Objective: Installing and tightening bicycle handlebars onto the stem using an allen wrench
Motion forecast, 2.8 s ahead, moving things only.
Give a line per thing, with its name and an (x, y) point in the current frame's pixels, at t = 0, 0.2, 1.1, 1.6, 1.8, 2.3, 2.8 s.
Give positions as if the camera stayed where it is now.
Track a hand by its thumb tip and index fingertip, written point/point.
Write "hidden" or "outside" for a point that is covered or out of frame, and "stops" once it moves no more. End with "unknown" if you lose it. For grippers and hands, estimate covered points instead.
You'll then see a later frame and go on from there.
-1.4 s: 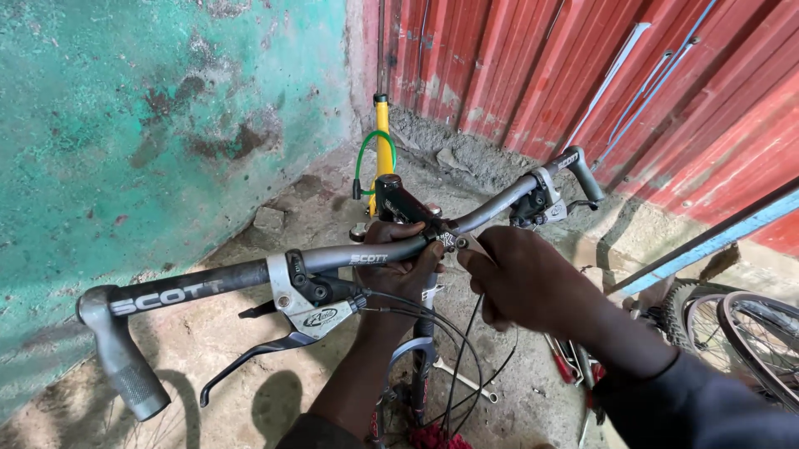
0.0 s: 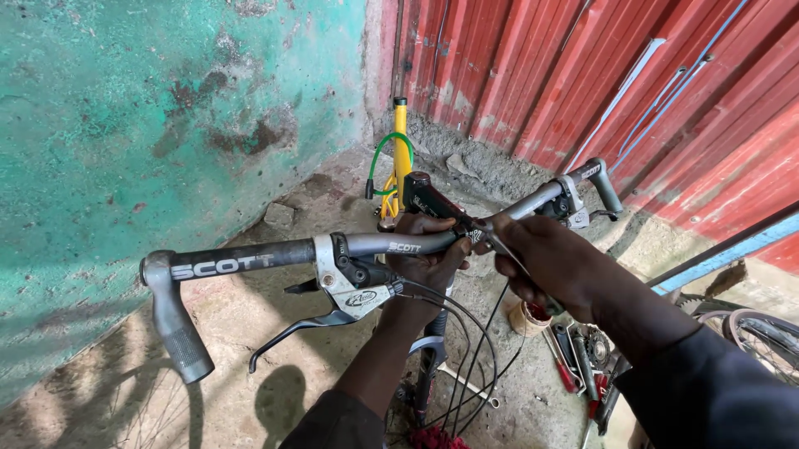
silver allen wrench tool: (512, 262) (516, 276) (500, 270) (488, 263) (507, 295) (512, 296) (498, 277)
right hand: (501, 220)/(498, 249) (503, 227)/(488, 258) (486, 273)/(493, 269) (487, 263)/(492, 264) (489, 252)/(481, 267) (487, 279)/(481, 287) (485, 280)/(510, 292)

